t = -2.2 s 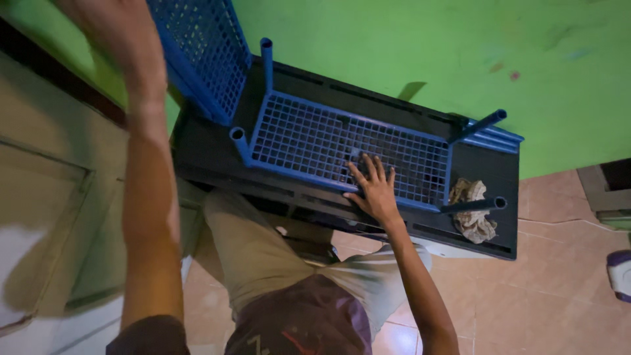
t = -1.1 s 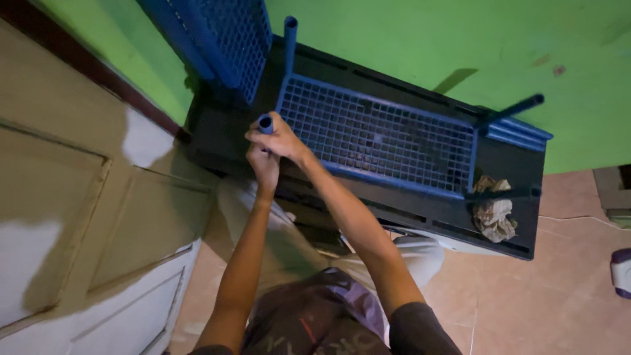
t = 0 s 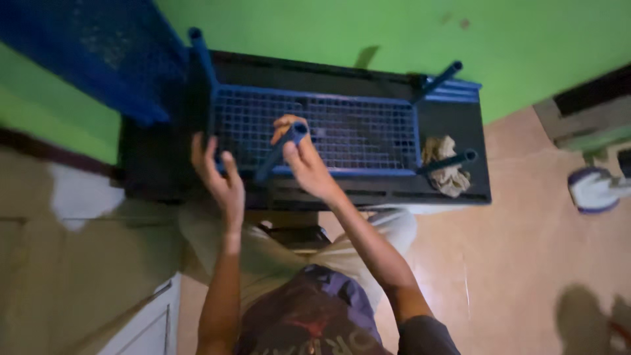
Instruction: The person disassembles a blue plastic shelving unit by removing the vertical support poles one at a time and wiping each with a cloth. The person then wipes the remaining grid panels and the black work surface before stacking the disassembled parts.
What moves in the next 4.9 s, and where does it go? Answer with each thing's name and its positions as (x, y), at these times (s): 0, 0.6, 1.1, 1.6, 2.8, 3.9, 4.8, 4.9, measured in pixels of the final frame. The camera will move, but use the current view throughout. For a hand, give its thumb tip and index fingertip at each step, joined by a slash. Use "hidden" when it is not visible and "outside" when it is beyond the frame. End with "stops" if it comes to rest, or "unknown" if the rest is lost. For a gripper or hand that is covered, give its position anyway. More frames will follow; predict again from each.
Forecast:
blue plastic pole: (280, 154) (312, 170) (323, 169) (320, 200) (321, 179) (295, 149) (281, 149) (261, 142)
beige checked cloth: (445, 166) (445, 166) (525, 176) (361, 178) (387, 147) (328, 179) (318, 168) (327, 159)
left hand: (233, 153)/(217, 135) (312, 163)/(320, 163) (327, 172)/(329, 164) (328, 188)/(328, 205) (322, 147)/(338, 153) (269, 132)/(288, 126) (262, 137)/(275, 132) (236, 131)/(247, 123)
right hand: (286, 141)/(278, 122) (458, 164)/(465, 154) (508, 172)/(521, 161) (361, 193)/(349, 169) (371, 155)/(373, 135) (324, 193)/(327, 174) (322, 187)/(326, 165) (335, 176)/(340, 157)

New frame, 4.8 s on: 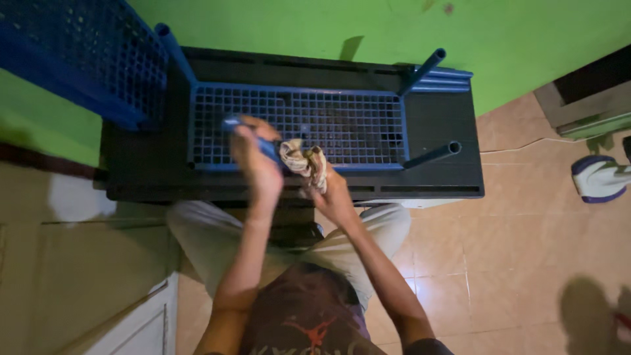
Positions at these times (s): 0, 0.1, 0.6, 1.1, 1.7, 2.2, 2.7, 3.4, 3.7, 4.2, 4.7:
blue plastic pole: (262, 145) (241, 138) (307, 147) (470, 99) (448, 91) (448, 97) stops
blue plastic pole: (432, 156) (432, 156) (432, 156) (432, 156) (432, 156) (432, 156) (431, 155) (477, 144) (436, 148) (279, 157) (289, 134)
beige checked cloth: (305, 164) (315, 154) (335, 133) (333, 135) (334, 135) (334, 135) (334, 135) (334, 135) (334, 135) (322, 136) (312, 153)
left hand: (241, 133)/(255, 128) (212, 127)/(225, 119) (285, 139)/(297, 126) (348, 164)/(343, 141) (340, 167)/(333, 153) (339, 169)/(338, 152) (418, 169)/(418, 138) (414, 171)/(417, 142) (403, 152)/(407, 132) (270, 138)/(285, 134) (274, 129)/(284, 115)
right hand: (310, 183)/(313, 160) (324, 171)/(328, 151) (328, 163)/(329, 137) (472, 113)/(468, 91) (451, 96)/(449, 84) (465, 115)/(461, 108) (428, 137)/(421, 146) (473, 131)/(468, 145) (427, 137)/(422, 139) (310, 150)/(310, 122) (308, 164)/(315, 149)

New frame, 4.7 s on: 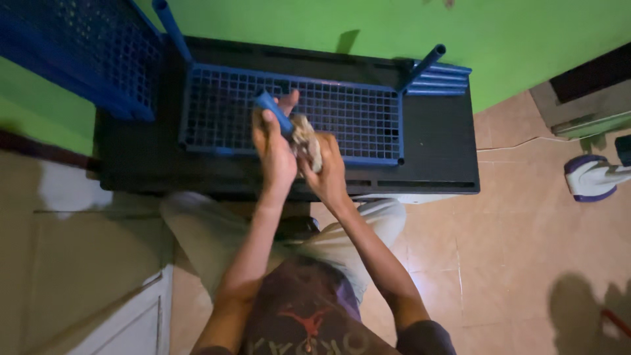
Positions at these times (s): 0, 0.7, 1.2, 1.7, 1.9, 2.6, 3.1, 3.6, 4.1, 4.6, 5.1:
blue plastic pole: (283, 122) (302, 178) (306, 138) (284, 133) (290, 141) (303, 129) (474, 93) (451, 77) (457, 78) hidden hidden
beige checked cloth: (307, 142) (338, 153) (330, 156) (323, 162) (324, 166) (315, 123) stops
left hand: (268, 116)/(279, 103) (313, 152)/(325, 174) (301, 135)/(318, 130) (251, 116)/(281, 116) (258, 118)/(282, 120) (276, 128)/(288, 114) (339, 135)/(334, 123) (336, 137)/(331, 123) (346, 138)/(336, 118) (414, 112)/(395, 76) (414, 111)/(396, 76)
right hand: (302, 153)/(309, 138) (335, 170)/(329, 144) (322, 158)/(319, 149) (316, 165)/(321, 154) (322, 163)/(320, 158) (331, 139)/(331, 111) (469, 101)/(471, 83) (448, 72)/(442, 59) (452, 64)/(456, 48) (429, 43)/(425, 61) (421, 38)/(422, 46)

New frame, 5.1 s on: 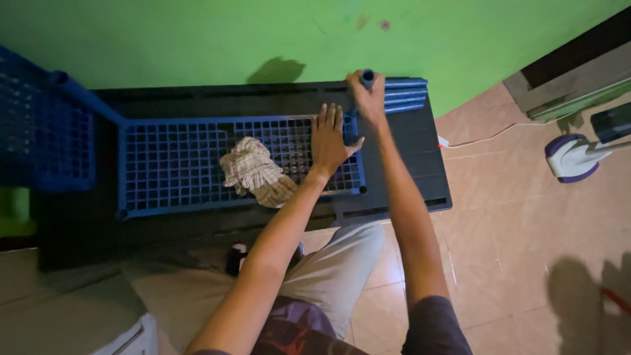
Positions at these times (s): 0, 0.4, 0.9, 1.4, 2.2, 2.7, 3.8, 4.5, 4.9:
blue plastic pole: (362, 93) (362, 124) (200, 196) (227, 230) (216, 216) (185, 213) (208, 209) (190, 208) (208, 236)
beige checked cloth: (255, 172) (255, 172) (241, 176) (251, 210) (237, 201) (265, 223) (237, 198) (277, 205) (273, 195)
left hand: (361, 140)/(336, 108) (319, 129)/(309, 108) (205, 199)/(197, 184) (225, 222)/(231, 224) (205, 218)/(228, 192) (161, 198)/(171, 194) (197, 204)/(218, 183) (163, 205)/(186, 180) (203, 214)/(230, 209)
right hand: (349, 71)/(353, 79) (378, 95)/(366, 105) (247, 188)/(237, 162) (247, 219)/(235, 203) (245, 221)/(237, 204) (256, 230)/(258, 212) (238, 214)/(240, 198) (259, 219)/(264, 209) (263, 205)/(260, 191)

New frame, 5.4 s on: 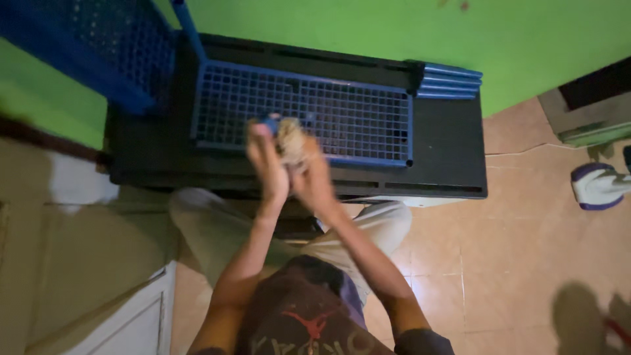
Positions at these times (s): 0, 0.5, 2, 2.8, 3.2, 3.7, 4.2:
blue plastic pole: (274, 141) (264, 135) (467, 83) (446, 84) hidden hidden hidden
blue plastic pole: (190, 32) (190, 32) (190, 32) (190, 32) (199, 29) stops
beige checked cloth: (291, 143) (303, 111) (308, 120) stops
left hand: (260, 133)/(275, 126) (211, 124)/(236, 109) (343, 138)/(338, 124) (225, 63)/(180, 55) (230, 71)/(201, 59) (228, 64)/(203, 58) (231, 65)/(208, 61)
right hand: (296, 157)/(294, 139) (302, 131)/(315, 105) (467, 88)/(465, 71) (294, 53)/(300, 33) (172, 15)/(180, 27) (180, 8)/(188, 25) (182, 6)/(190, 22)

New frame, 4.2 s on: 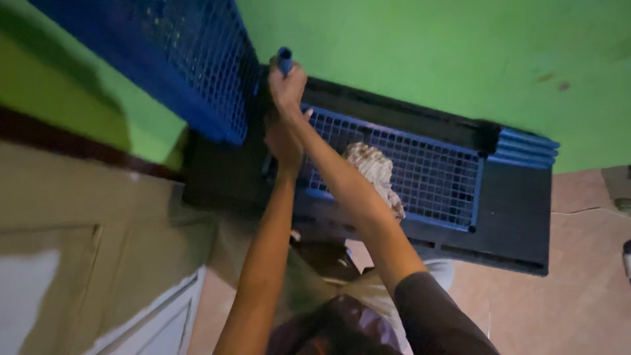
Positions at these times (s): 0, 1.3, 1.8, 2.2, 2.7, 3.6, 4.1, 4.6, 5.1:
blue plastic pole: (285, 77) (352, 199) (348, 222) (365, 273) (380, 256) (358, 206) (345, 224) (348, 227) (355, 230)
beige checked cloth: (374, 177) (374, 177) (386, 212) (409, 238) (444, 219) (378, 241) (387, 242) (385, 244) (380, 249)
left hand: (305, 118)/(285, 111) (358, 207)/(352, 187) (354, 228)/(347, 217) (381, 250)/(379, 272) (389, 239)/(398, 237) (342, 201)/(349, 193) (303, 198)/(325, 199) (297, 210)/(327, 214) (310, 208)/(340, 215)
right hand: (272, 60)/(276, 75) (355, 205)/(354, 167) (391, 220)/(391, 206) (421, 258)/(416, 251) (459, 228)/(450, 221) (381, 257)/(390, 240) (392, 257)/(395, 248) (391, 254)/(392, 247) (393, 251)/(391, 244)

